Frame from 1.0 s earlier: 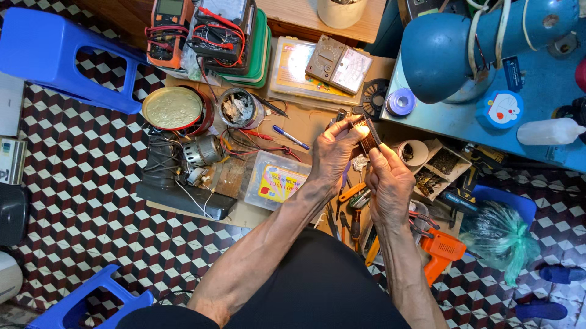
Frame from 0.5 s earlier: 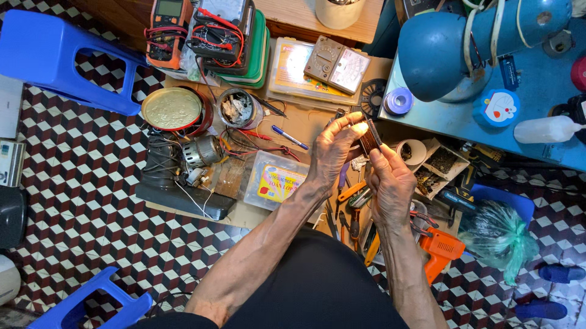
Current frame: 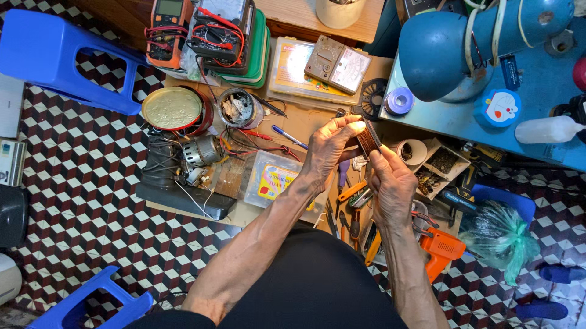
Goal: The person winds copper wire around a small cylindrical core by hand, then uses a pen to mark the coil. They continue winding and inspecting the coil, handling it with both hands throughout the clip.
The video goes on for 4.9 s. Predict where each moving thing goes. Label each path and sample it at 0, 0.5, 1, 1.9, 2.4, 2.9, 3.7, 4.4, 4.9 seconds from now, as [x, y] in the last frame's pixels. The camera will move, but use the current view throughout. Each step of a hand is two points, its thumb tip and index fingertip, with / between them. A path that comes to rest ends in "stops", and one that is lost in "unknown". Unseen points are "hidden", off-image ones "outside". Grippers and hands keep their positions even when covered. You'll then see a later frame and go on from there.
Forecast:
small copper wire coil on black core: [368, 140] [365, 139] [364, 139] [365, 140] [366, 139] [363, 138] [347, 140] [339, 154] [340, 171]
left hand: [356, 126]/[360, 122] [352, 125]/[356, 121] [350, 125]/[354, 120] [352, 126]/[356, 120] [352, 124]/[358, 117] [350, 125]/[356, 119] [349, 142]/[351, 140] [332, 141]/[338, 147] [335, 159]/[343, 162]
right hand: [375, 156]/[373, 143] [374, 155]/[373, 142] [373, 154]/[373, 143] [374, 155]/[374, 142] [375, 154]/[374, 141] [372, 154]/[371, 142] [360, 157]/[359, 146] [351, 168]/[351, 168] [352, 166]/[350, 165]

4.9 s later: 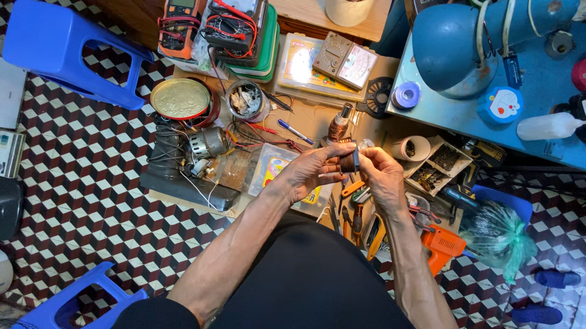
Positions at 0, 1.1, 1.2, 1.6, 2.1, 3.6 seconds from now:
small copper wire coil on black core: [349, 160] [346, 169] [347, 172] [337, 158] [336, 161] [344, 160]
left hand: [346, 147]/[353, 151] [342, 172]/[349, 168] [342, 175]/[349, 172] [340, 168]/[339, 163] [341, 171]/[339, 164] [349, 170]/[340, 158]
right hand: [360, 157]/[358, 156] [349, 152]/[346, 152] [348, 151]/[346, 149] [353, 161]/[347, 156] [349, 165]/[345, 163] [355, 164]/[350, 160]

